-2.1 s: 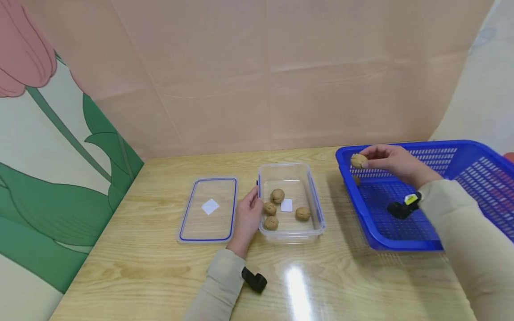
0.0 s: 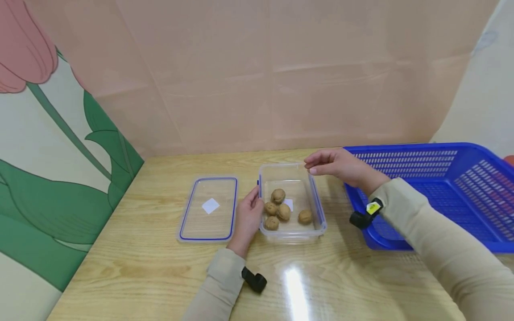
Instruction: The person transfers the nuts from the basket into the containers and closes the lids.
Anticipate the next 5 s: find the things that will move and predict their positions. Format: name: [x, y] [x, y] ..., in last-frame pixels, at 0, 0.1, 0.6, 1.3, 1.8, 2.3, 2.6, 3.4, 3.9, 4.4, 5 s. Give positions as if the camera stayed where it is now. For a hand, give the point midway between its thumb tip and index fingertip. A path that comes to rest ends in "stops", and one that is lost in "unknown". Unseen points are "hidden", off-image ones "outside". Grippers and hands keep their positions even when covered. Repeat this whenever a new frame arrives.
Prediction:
brown walnut: [356, 181] [356, 181] [356, 181] [356, 181] [356, 181] [356, 181] [356, 181] [357, 181] [357, 171] [356, 151] [344, 142]
right hand: [317, 167] [318, 167] [329, 161] [353, 159] [364, 164] [367, 175] [364, 181] [363, 182] [369, 171] [367, 152] [356, 143]

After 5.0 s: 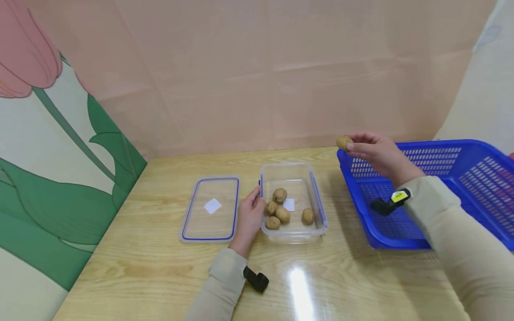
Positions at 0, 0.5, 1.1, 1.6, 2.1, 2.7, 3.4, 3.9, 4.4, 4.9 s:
brown walnut: [345, 143] [323, 151] [300, 177] [289, 207] stops
clear plastic lid with blue seal: [212, 209] [212, 209] [212, 209] [212, 209] [212, 209] [212, 209] [209, 211] [207, 212] [201, 203] [267, 198]
left hand: [271, 192] [271, 192] [271, 192] [272, 193] [257, 187] [192, 194] [186, 208] [187, 210] [179, 204] [239, 198]
right hand: [357, 143] [336, 150] [317, 166] [313, 166] [289, 175] [238, 188] [246, 199] [243, 199] [244, 190] [307, 185]

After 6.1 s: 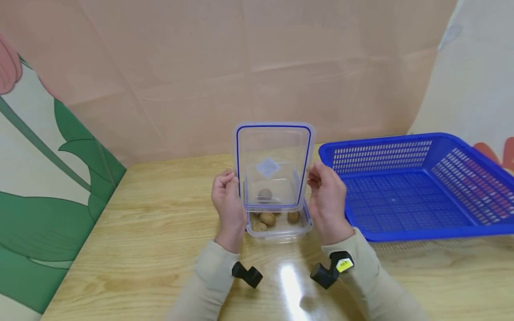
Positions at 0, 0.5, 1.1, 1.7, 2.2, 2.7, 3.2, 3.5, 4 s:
clear plastic lid with blue seal: [273, 167] [272, 165] [274, 167] [274, 184] [276, 194] [276, 196] [276, 197] [276, 197] hidden
left hand: [245, 177] [239, 173] [246, 170] [251, 187] [253, 197] stops
right hand: [325, 164] [328, 164] [327, 161] [319, 183] [318, 195] stops

